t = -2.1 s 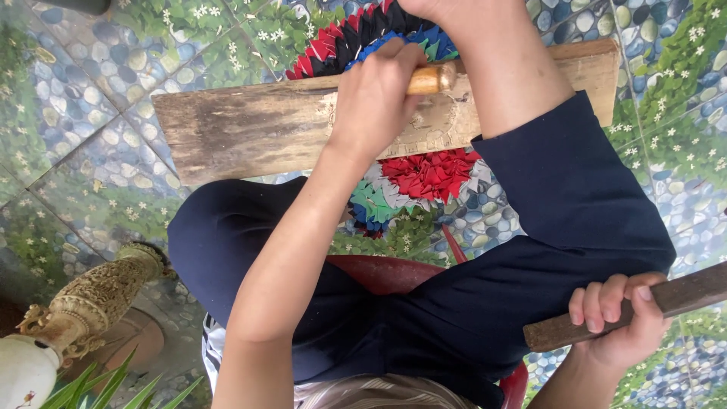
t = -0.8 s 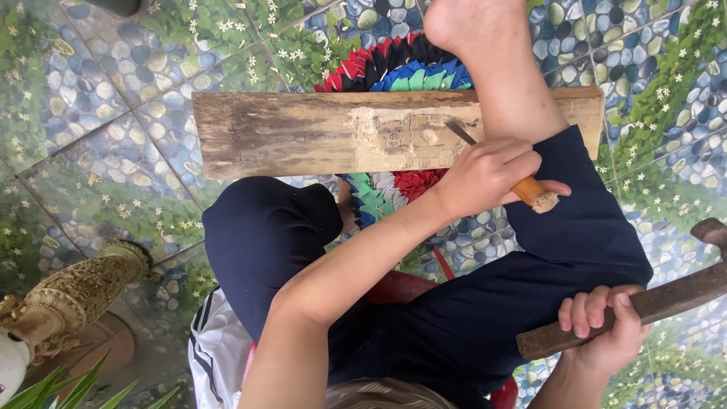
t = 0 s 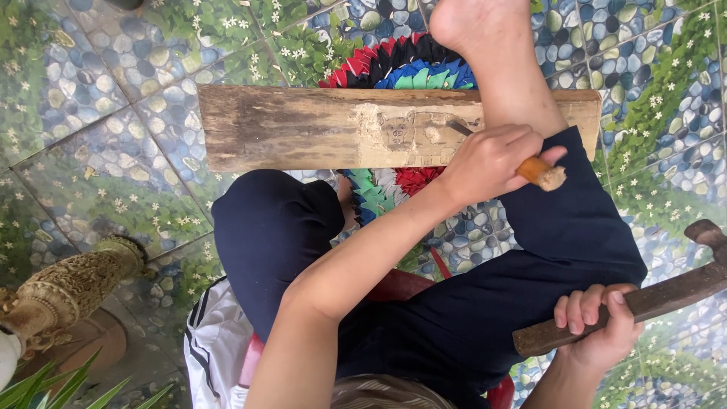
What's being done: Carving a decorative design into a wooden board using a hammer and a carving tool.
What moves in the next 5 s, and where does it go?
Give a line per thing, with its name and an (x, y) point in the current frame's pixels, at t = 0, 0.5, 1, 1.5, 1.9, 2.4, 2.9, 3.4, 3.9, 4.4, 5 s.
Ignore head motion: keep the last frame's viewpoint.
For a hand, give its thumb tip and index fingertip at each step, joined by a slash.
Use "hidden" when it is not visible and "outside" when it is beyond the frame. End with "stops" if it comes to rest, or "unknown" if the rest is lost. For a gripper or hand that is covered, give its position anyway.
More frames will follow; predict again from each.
wooden-handled carving chisel: (505, 153) (507, 168) (510, 163) (510, 162) (514, 157) (514, 150) (516, 134) (500, 134) (517, 137) (494, 176) (496, 173)
claw hammer with dark wooden handle: (652, 300) (564, 280) (621, 312) (565, 276) (586, 285) (603, 257) (661, 320) (586, 235) (676, 265) (689, 317) (685, 331)
left hand: (560, 159)/(523, 163) (559, 161)/(525, 177) (553, 150)/(526, 170) (559, 152)/(528, 168) (573, 155)/(522, 166) (560, 126)/(530, 153) (553, 113)/(535, 136) (520, 143)/(536, 126) (544, 126)/(531, 141) (551, 198)/(511, 201) (545, 183)/(517, 194)
right hand: (610, 293)/(605, 304) (514, 302)/(508, 298) (553, 321)/(547, 324) (513, 288)/(517, 283) (529, 302)/(530, 290) (545, 278)/(549, 269) (617, 308)/(625, 307) (534, 252)/(539, 264) (596, 283)/(607, 270) (630, 313)/(621, 320) (632, 324)/(625, 331)

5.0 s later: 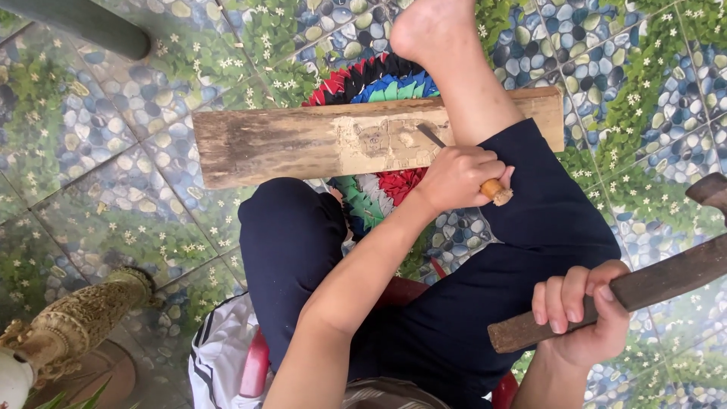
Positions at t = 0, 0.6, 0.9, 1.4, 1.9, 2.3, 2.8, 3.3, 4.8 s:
wooden-handled carving chisel: (463, 164) (468, 157) (468, 156) (471, 149) (470, 144) (470, 145) (476, 141) (472, 138) (454, 160)
claw hammer with dark wooden handle: (644, 286) (646, 373) (597, 292) (605, 294) (589, 270) (589, 269) (632, 366) (572, 256) (665, 286)
left hand: (508, 168)/(485, 182) (499, 168)/(499, 173) (507, 168)/(503, 171) (502, 156)/(505, 160) (491, 152)/(504, 154) (495, 151)/(505, 155) (500, 148)/(513, 149) (494, 145)/(507, 145) (500, 171)/(479, 181)
right hand: (598, 287)/(591, 294) (629, 357)/(610, 363) (537, 294)/(528, 306) (588, 300)/(592, 307) (548, 295)/(553, 294) (540, 286)/(540, 284) (692, 376)/(682, 371) (518, 282)/(525, 315) (671, 268)/(667, 261)

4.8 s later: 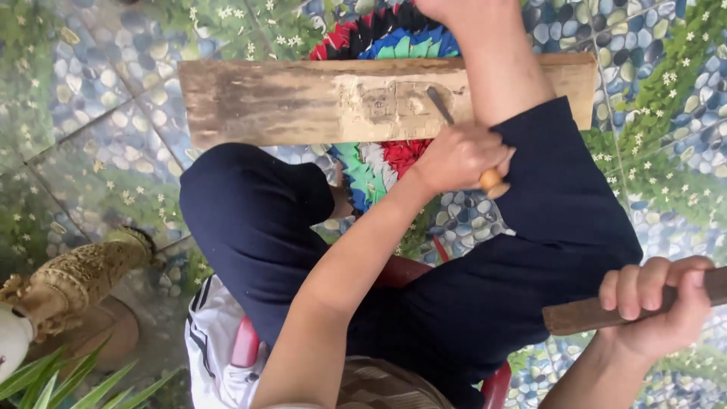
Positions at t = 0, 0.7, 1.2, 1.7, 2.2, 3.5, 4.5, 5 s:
wooden-handled carving chisel: (465, 142) (436, 152) (460, 145) (454, 146) (457, 138) (462, 137) (463, 128) (465, 129)
claw hammer with dark wooden handle: (682, 293) (678, 278) (679, 274) (675, 278) (510, 265) (621, 387) (508, 267) (573, 367)
left hand: (514, 157)/(489, 166) (459, 167)/(453, 180) (495, 165)/(488, 177) (491, 164)/(471, 170) (479, 155)/(475, 160) (483, 154)/(472, 161) (475, 150)/(469, 150) (488, 147)/(475, 151)
right hand: (690, 274)/(689, 267) (668, 263)/(670, 262) (667, 261)/(670, 258) (649, 266)/(644, 273) (465, 288)/(463, 295) (561, 361)/(600, 357) (448, 280)/(451, 275) (580, 358)/(587, 361)

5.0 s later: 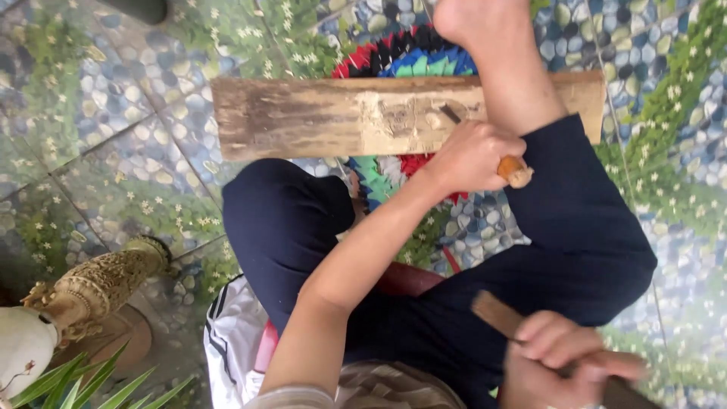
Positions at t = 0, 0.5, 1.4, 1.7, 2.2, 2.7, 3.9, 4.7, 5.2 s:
wooden-handled carving chisel: (483, 144) (476, 151) (469, 153) (469, 155) (467, 157) (464, 159) (468, 167) (601, 137) (583, 133)
claw hammer with dark wooden handle: (591, 375) (625, 279) (536, 190) (534, 189) (524, 195) (515, 194) (512, 200) (662, 177) (652, 172)
left hand: (505, 162)/(492, 166) (511, 168)/(489, 176) (509, 182)/(487, 183) (509, 190)/(486, 187) (505, 194)/(486, 190) (497, 190)/(480, 190) (503, 208)/(481, 199) (431, 95)/(434, 103) (444, 105)/(438, 100)
right hand: (597, 367)/(604, 369) (557, 274)/(561, 280) (500, 196)/(503, 199) (496, 200)/(504, 198) (494, 203)/(498, 202) (483, 204)/(491, 206) (476, 216)/(496, 223) (631, 171)/(621, 186) (614, 169)/(609, 188)

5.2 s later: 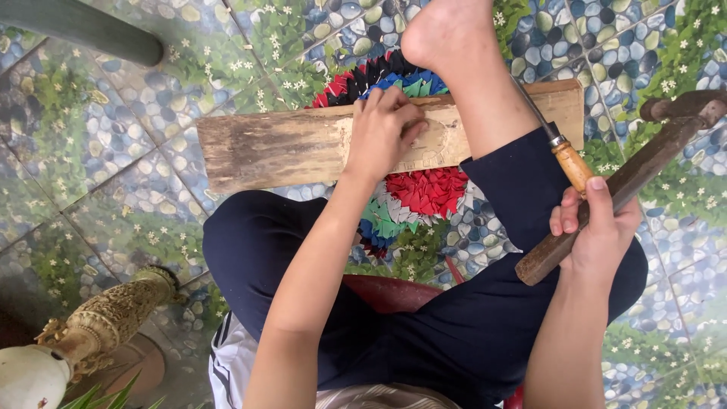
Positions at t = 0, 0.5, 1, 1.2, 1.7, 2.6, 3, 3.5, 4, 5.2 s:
wooden-handled carving chisel: (559, 143) (560, 144) (558, 143) (557, 144) (558, 141) (553, 140) (554, 146) (460, 184) (454, 169) (457, 166)
claw hammer with dark wooden handle: (630, 178) (631, 178) (634, 179) (635, 178) (633, 175) (631, 172) (632, 178) (513, 204) (517, 197) (601, 280)
left hand: (423, 124)/(416, 119) (418, 116)/(411, 121) (414, 117)/(411, 124) (417, 117)/(412, 124) (416, 116)/(409, 120) (413, 122)/(413, 121) (423, 122)/(416, 124) (467, 183)/(490, 156) (495, 218)/(497, 180) (512, 189)/(478, 183)
right hand: (593, 177)/(591, 196) (594, 176)/(592, 195) (590, 178)/(589, 196) (589, 178)/(589, 194) (592, 175)/(590, 189) (587, 175)/(585, 186) (584, 183)/(583, 193) (483, 215)/(495, 214) (493, 206)/(496, 210) (534, 277)/(544, 290)

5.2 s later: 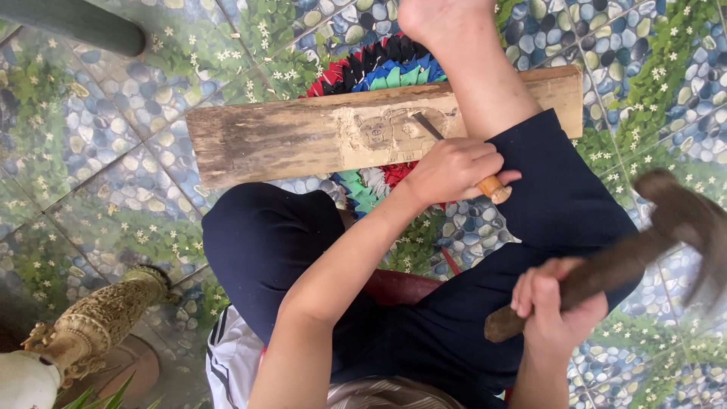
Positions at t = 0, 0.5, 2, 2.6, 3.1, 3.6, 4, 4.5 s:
wooden-handled carving chisel: (459, 156) (462, 152) (449, 160) (441, 164) (434, 164) (574, 150) (580, 107) (575, 105)
claw hammer with dark wooden handle: (608, 268) (601, 337) (525, 192) (486, 191) (460, 193) (660, 193) (650, 147) (648, 141)
left hand: (516, 178)/(481, 173) (490, 157)/(493, 168) (496, 198)/(472, 186) (472, 192)/(447, 194) (457, 198)/(442, 199) (423, 115)/(416, 97) (410, 104)/(412, 113) (412, 103)/(406, 104)
right hand: (540, 267)/(550, 280) (519, 329)/(517, 349) (493, 199)/(493, 203) (470, 207)/(477, 221) (444, 214)/(464, 214) (609, 193)/(615, 191) (616, 139)/(605, 156) (611, 138)/(602, 148)

